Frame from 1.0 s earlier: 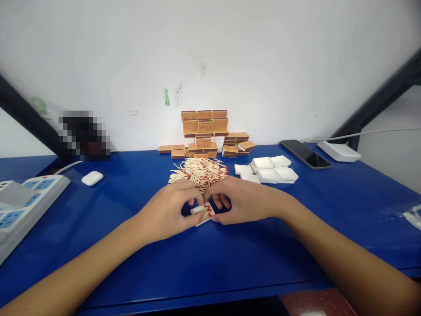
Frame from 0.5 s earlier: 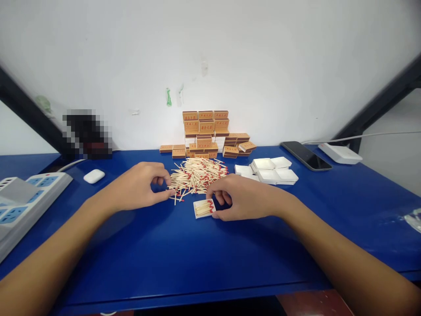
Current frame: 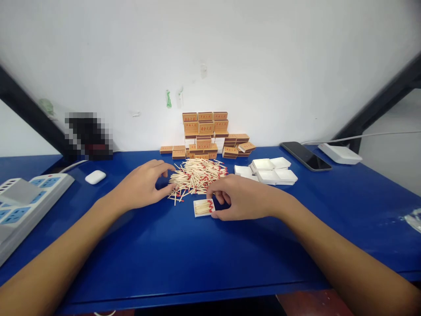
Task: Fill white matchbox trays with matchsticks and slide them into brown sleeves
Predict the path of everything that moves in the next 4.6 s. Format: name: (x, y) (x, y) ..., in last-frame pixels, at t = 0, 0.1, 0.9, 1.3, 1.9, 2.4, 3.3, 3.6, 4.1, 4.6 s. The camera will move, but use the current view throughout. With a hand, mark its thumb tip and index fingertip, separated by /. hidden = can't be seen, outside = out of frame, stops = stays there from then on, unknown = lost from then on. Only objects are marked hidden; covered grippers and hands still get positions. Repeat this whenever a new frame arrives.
small bunch of red-tipped matchsticks: hidden hidden (180, 178) (180, 177) (179, 177) (197, 191) (206, 201) stops
left hand: (176, 185)/(175, 174) (175, 180)/(176, 172) (182, 178)/(182, 179) (179, 179)/(178, 181) (179, 175)/(176, 178) (195, 191)/(190, 195) (207, 201)/(211, 201) (206, 202)/(211, 202) (199, 196)/(198, 201) (193, 199)/(192, 204)

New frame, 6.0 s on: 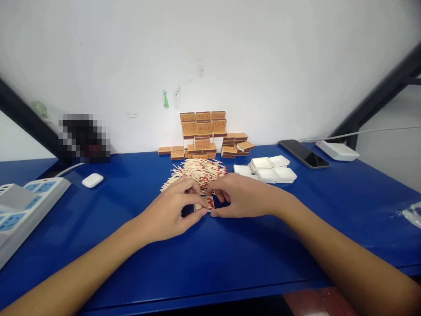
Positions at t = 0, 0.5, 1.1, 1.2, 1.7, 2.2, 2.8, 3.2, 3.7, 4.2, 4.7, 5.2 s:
white matchbox tray: (204, 204) (204, 204) (205, 205) (204, 204) (204, 200) (203, 201) (202, 207) (202, 208) (203, 210) stops
left hand: (205, 209)/(210, 211) (205, 210)/(206, 205) (206, 219)/(204, 199) (206, 219)/(202, 198) (207, 215)/(198, 203) (208, 216)/(204, 203) (202, 215)/(199, 203) (204, 217)/(203, 208) (205, 218)/(209, 212) (204, 223)/(206, 208) (165, 189)/(164, 185) (171, 190)/(170, 181)
right hand: (214, 215)/(221, 205) (214, 214)/(219, 205) (224, 203)/(213, 204) (223, 202)/(208, 201) (219, 204)/(201, 198) (215, 206)/(201, 199) (214, 212)/(208, 201) (214, 196)/(206, 199) (217, 188)/(212, 193) (219, 186)/(219, 189) stops

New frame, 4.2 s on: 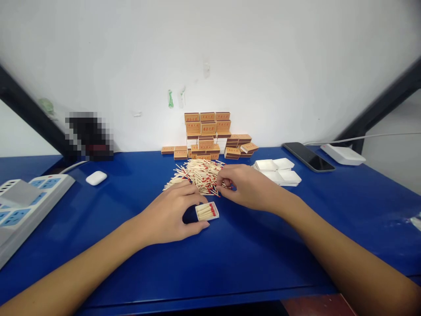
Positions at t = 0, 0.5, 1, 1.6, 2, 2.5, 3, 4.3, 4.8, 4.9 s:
bunch of red-tipped matchsticks: hidden hidden (176, 185) (176, 183) (175, 182) (176, 181) (183, 183) (203, 206) (204, 204) (205, 208)
left hand: (208, 224)/(210, 209) (169, 188)/(167, 185) (175, 190)/(174, 181) (173, 184)/(170, 185) (172, 183)/(169, 185) (169, 180)/(169, 183) (180, 184)/(177, 188) (200, 209)/(197, 217) (203, 209)/(197, 218) (204, 209)/(198, 218)

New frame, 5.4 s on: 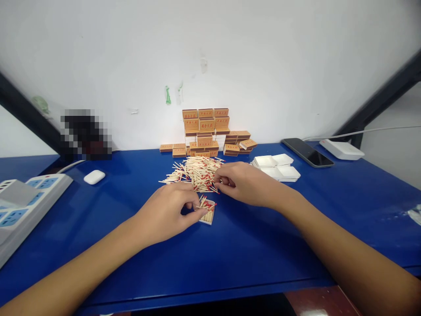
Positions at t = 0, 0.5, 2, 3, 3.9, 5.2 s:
left hand: (206, 209)/(194, 215) (209, 208)/(194, 215) (199, 215)/(200, 215) (199, 209)/(198, 212) (202, 209)/(196, 209) (201, 221)/(193, 210)
right hand: (220, 185)/(223, 189) (220, 185)/(224, 189) (218, 217)/(213, 205) (214, 212)/(213, 206) (215, 205)/(223, 205) (219, 208)/(220, 211)

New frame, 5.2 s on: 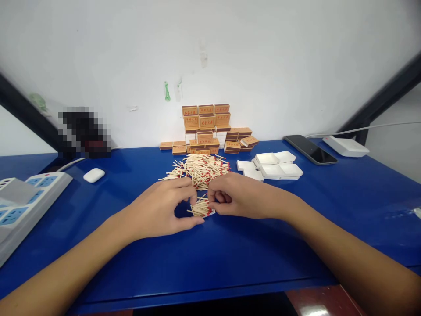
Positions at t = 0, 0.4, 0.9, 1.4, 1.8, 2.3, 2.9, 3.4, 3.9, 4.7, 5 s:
left hand: (201, 219)/(192, 208) (197, 217)/(191, 208) (196, 217)/(193, 208) (195, 216)/(191, 209) (193, 214)/(190, 216) (196, 209)/(195, 214) (192, 205)/(186, 211) (198, 206)/(196, 209) (202, 209)/(202, 211) (202, 207)/(202, 205) (204, 206)/(201, 209)
right hand: (219, 206)/(220, 209) (214, 208)/(214, 211) (215, 209)/(217, 212) (212, 206)/(216, 211) (213, 196)/(219, 202) (214, 193)/(219, 199) (212, 193)/(216, 197) (214, 191)/(218, 197) (215, 197)/(217, 201) (216, 207)/(218, 208) (220, 210)/(219, 212)

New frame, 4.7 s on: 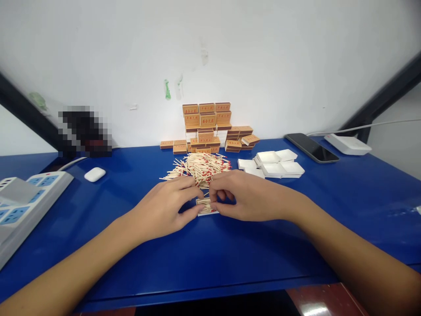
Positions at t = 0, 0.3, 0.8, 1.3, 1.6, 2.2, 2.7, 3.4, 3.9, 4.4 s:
left hand: (203, 205)/(203, 203) (205, 205)/(202, 207) (207, 209)/(207, 204) (207, 206)/(207, 201) (205, 205)/(204, 208) (206, 207)/(205, 211) (204, 204)/(199, 208) (208, 205)/(203, 202) (206, 218)/(198, 204) (204, 211)/(197, 203)
right hand: (217, 206)/(220, 207) (221, 208)/(221, 211) (223, 211)/(221, 215) (220, 212)/(218, 201) (218, 212)/(218, 203) (219, 211)/(217, 203) (218, 211)/(217, 202) (218, 210)/(219, 202) (226, 204)/(220, 202) (224, 201)/(218, 201)

